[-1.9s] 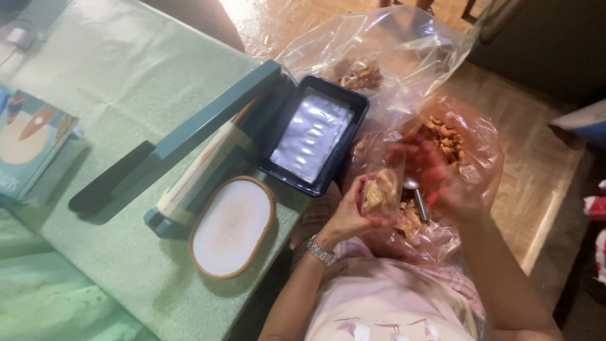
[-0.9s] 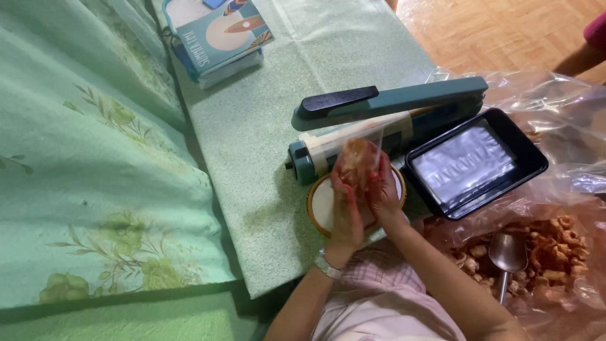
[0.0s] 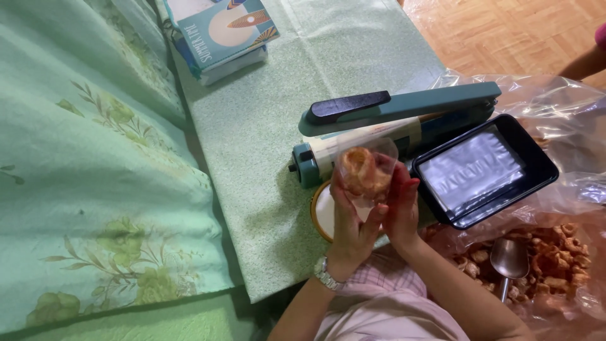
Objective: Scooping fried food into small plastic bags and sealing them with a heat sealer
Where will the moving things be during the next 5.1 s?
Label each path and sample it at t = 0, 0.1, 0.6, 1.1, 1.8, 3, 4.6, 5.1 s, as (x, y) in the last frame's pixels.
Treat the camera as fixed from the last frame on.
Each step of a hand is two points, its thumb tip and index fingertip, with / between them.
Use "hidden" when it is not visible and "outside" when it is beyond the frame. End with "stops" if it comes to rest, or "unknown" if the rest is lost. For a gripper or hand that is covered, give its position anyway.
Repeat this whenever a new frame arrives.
teal heat sealer with hinged arm: (404, 102) (404, 102) (404, 102) (404, 102) (404, 102) (404, 102) (396, 117) (392, 118)
left hand: (385, 205)/(342, 162) (387, 205)/(342, 159) (381, 210)/(339, 159) (398, 208)/(338, 160) (368, 177)/(363, 162) (328, 145)/(316, 152) (297, 105)/(311, 111) (307, 94)/(286, 64)
right hand: (408, 172)/(370, 151) (397, 175)/(370, 150) (388, 183)/(372, 160) (379, 188)/(382, 161) (371, 178)/(372, 159) (364, 141)/(358, 134) (301, 108)/(302, 89) (297, 119)/(298, 118)

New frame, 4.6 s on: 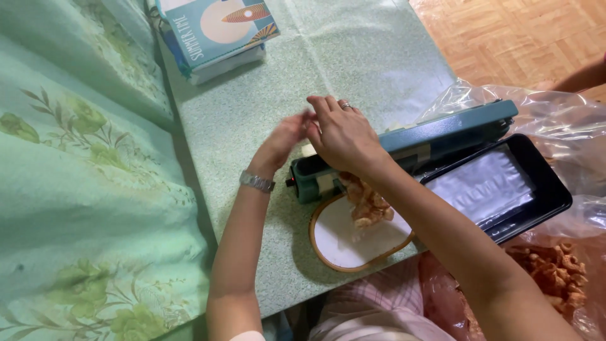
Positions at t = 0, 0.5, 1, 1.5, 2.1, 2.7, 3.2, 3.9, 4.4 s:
small clear plastic bag of fried snacks: (367, 201) (367, 201) (367, 208) (363, 211) (361, 208) (441, 268) (525, 314) outside hidden
teal heat sealer with hinged arm: (412, 140) (411, 145) (417, 151) (415, 151) (424, 147) (427, 136) stops
left hand: (303, 116)/(318, 123) (322, 123)/(296, 81) (342, 124)/(308, 83) (354, 126)/(322, 87) (390, 113)/(356, 72) (462, 307)/(436, 233) outside/(544, 292) (519, 273)/(532, 252) (452, 190)/(446, 197)
right hand: (309, 125)/(311, 102) (305, 139)/(305, 135) (385, 200)/(384, 176) (372, 212)/(363, 180) (378, 229)/(371, 192) (448, 312)/(479, 292) outside/(543, 318) (583, 279)/outside (495, 315)/(513, 308)

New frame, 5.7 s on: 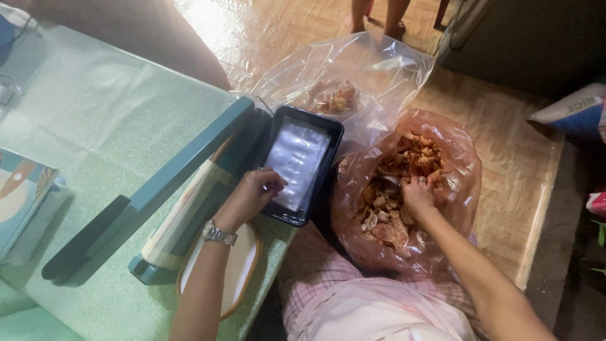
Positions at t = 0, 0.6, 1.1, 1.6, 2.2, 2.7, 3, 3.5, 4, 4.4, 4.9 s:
small clear plastic bag of fried snacks: (294, 166) (296, 165) (292, 169) (286, 194) (351, 193) (385, 208) (414, 206) (416, 199) (418, 201) (426, 202) (424, 199)
metal scoop: (396, 181) (395, 207) (394, 209) (386, 211) (403, 208) (423, 209) (444, 201) (439, 195) (438, 193) (448, 193) (455, 192)
left hand: (280, 191)/(282, 191) (281, 179)/(277, 178) (270, 187)/(266, 184) (276, 211)/(271, 209) (367, 213)/(366, 207) (380, 200)/(385, 194) (404, 192)/(407, 188) (405, 184)/(407, 179) (405, 192)/(413, 182) (410, 191)/(413, 181) (416, 195)/(419, 186)
right hand: (407, 192)/(406, 183) (413, 216)/(409, 210) (397, 214)/(395, 208) (389, 217)/(386, 209) (430, 223)/(428, 213) (449, 228)/(446, 217) (487, 221)/(483, 202) (475, 207)/(477, 191) (470, 207)/(474, 196) (481, 201)/(485, 206) (488, 199)/(484, 206)

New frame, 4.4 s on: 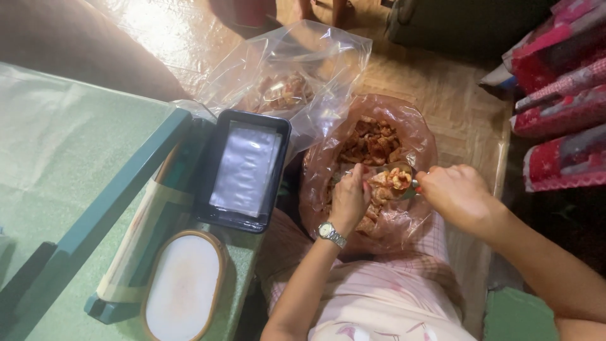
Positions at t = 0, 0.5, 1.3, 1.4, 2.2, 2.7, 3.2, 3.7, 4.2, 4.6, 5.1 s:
small clear plastic bag of fried snacks: (381, 192) (379, 190) (354, 188) (347, 187) (351, 188) (333, 171) (328, 178) (330, 183) (346, 182) (342, 182) (337, 193)
metal scoop: (398, 182) (403, 180) (408, 180) (385, 191) (359, 188) stops
left hand: (364, 184)/(365, 173) (371, 187)/(373, 178) (343, 178)/(344, 164) (342, 176)/(339, 161) (368, 219)/(361, 165) (356, 202)/(339, 167) (353, 208)/(332, 174) (346, 209)/(324, 175) (337, 194)/(324, 164) (328, 188)/(319, 162) (351, 215)/(339, 181)
right hand: (428, 186)/(432, 189) (433, 183)/(431, 189) (436, 190)/(441, 184) (412, 198)/(413, 195) (352, 166)/(350, 165) (373, 166)/(370, 159) (341, 207)/(340, 201) (383, 177)/(378, 174) (382, 173)/(384, 174) (365, 173)/(366, 171) (353, 177)/(350, 179)

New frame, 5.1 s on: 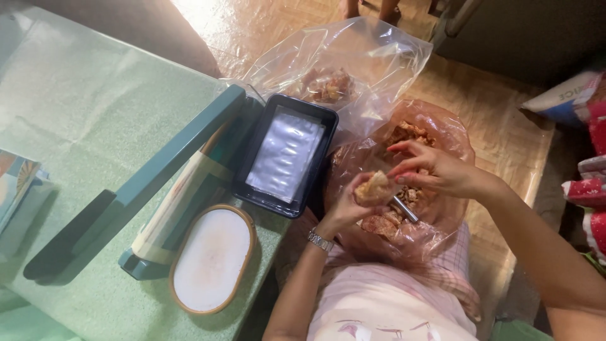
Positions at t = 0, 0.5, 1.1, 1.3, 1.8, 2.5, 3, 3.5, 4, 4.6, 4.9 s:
small clear plastic bag of fried snacks: (374, 189) (377, 194) (226, 246) (148, 269) (143, 254) (125, 258) (113, 276) (96, 279) (145, 285) (167, 232) (178, 226)
left hand: (386, 214)/(377, 178) (372, 207)/(391, 191) (201, 334)/(165, 241) (152, 318)/(138, 252) (137, 284)/(132, 240) (149, 279)/(128, 238) (124, 275)/(109, 246) (114, 261)/(107, 258) (119, 266)/(119, 277) (134, 218)/(116, 229) (149, 211)/(129, 190)
right hand: (400, 175)/(394, 177) (381, 212)/(382, 146) (237, 255)/(240, 191) (190, 272)/(178, 229) (190, 222)/(174, 212) (176, 220)/(151, 217) (153, 245)/(138, 227) (136, 244)/(128, 241) (166, 222)/(176, 218) (170, 190)/(170, 186) (183, 178)/(183, 178)

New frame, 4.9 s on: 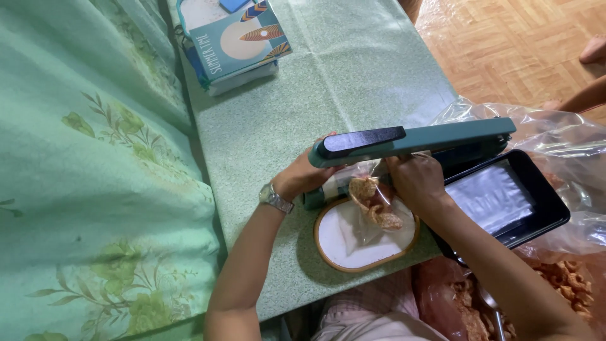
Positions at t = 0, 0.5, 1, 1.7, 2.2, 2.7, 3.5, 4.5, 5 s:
small clear plastic bag of fried snacks: (372, 200) (373, 206) (373, 206) (373, 206) (374, 211) (370, 209) (468, 283) outside outside
teal heat sealer with hinged arm: (414, 139) (418, 136) (410, 149) (418, 157) (416, 161) (417, 160) (412, 151) stops
left hand: (351, 164)/(344, 133) (321, 143)/(336, 147) (310, 131)/(324, 141) (342, 133)/(312, 97) (352, 136)/(320, 101) (363, 136)/(336, 108) (476, 320)/(444, 243) (471, 239)/(481, 230) (456, 226)/(452, 232)
right hand: (398, 164)/(396, 163) (354, 94)/(352, 71) (310, 138)/(317, 115) (320, 145)/(313, 135) (398, 215)/(384, 184) (378, 216)/(371, 182) (445, 309)/(514, 270) (586, 260)/outside (505, 272)/(508, 262)

